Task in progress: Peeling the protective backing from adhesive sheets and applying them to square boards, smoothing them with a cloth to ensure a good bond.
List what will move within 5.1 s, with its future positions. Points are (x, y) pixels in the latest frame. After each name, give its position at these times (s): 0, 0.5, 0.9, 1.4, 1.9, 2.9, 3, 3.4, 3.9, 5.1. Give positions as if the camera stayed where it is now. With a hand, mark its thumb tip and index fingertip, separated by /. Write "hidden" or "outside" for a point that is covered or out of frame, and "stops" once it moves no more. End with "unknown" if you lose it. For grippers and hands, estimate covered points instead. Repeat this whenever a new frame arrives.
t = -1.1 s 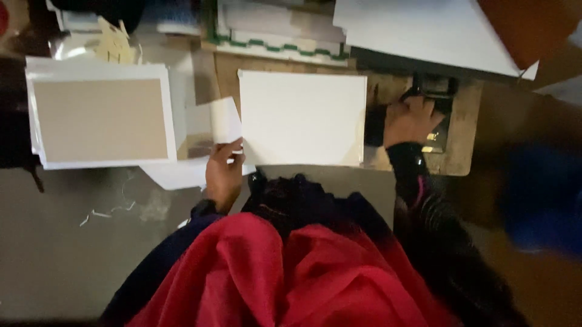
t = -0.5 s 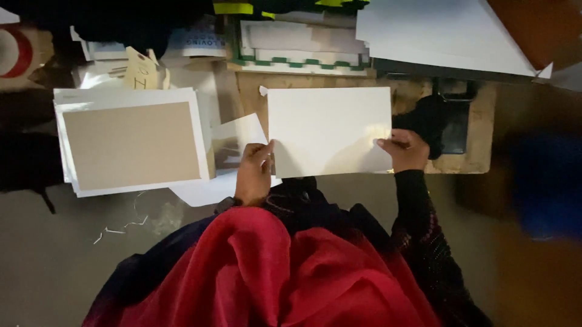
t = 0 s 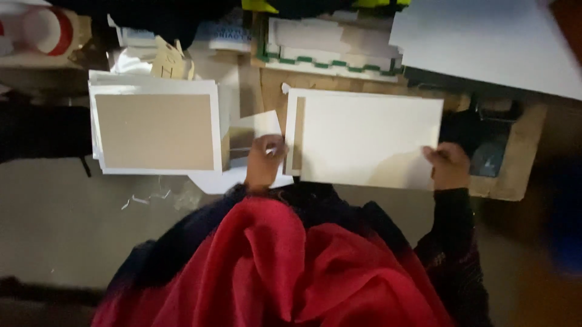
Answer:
white-faced glossy board: (371, 141) (372, 144) (377, 144) (387, 142) hidden hidden hidden hidden hidden hidden
stack of brown boards with white borders: (350, 136) (353, 143) (353, 143) (207, 135) (341, 136) (369, 138) (360, 144) (353, 145) stops
glossy white adhesive sheet: hidden hidden hidden hidden hidden hidden hidden outside (28, 244) (368, 155)
left hand: (287, 148)/(280, 137) (321, 134)/(299, 143) (326, 141)/(303, 132) (161, 170)/(130, 129) (302, 135)/(290, 122) (323, 136)/(290, 102) (323, 133)/(289, 108) (226, 168)/(195, 130) (45, 276)/(33, 277) (305, 121)/(298, 121)
right hand: (424, 153)/(434, 153) (421, 151)/(424, 149) (426, 153)/(428, 150) (436, 159)/(430, 143) (414, 147)/(389, 134) (398, 142)/(419, 128) (387, 137)/(401, 125) (290, 135)/(299, 108) (58, 176)/(16, 194) (425, 147)/(431, 148)

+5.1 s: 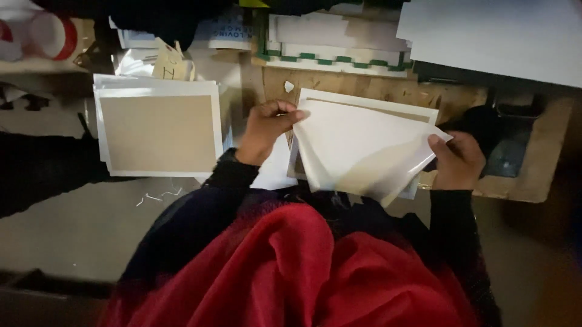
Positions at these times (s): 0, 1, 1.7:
glossy white adhesive sheet: (366, 148) (368, 126) (371, 128)
left hand: (301, 113)/(294, 113) (307, 96)/(286, 102) (311, 96)/(289, 95)
right hand: (431, 138)/(439, 139) (424, 122)/(450, 122) (426, 118)/(446, 126)

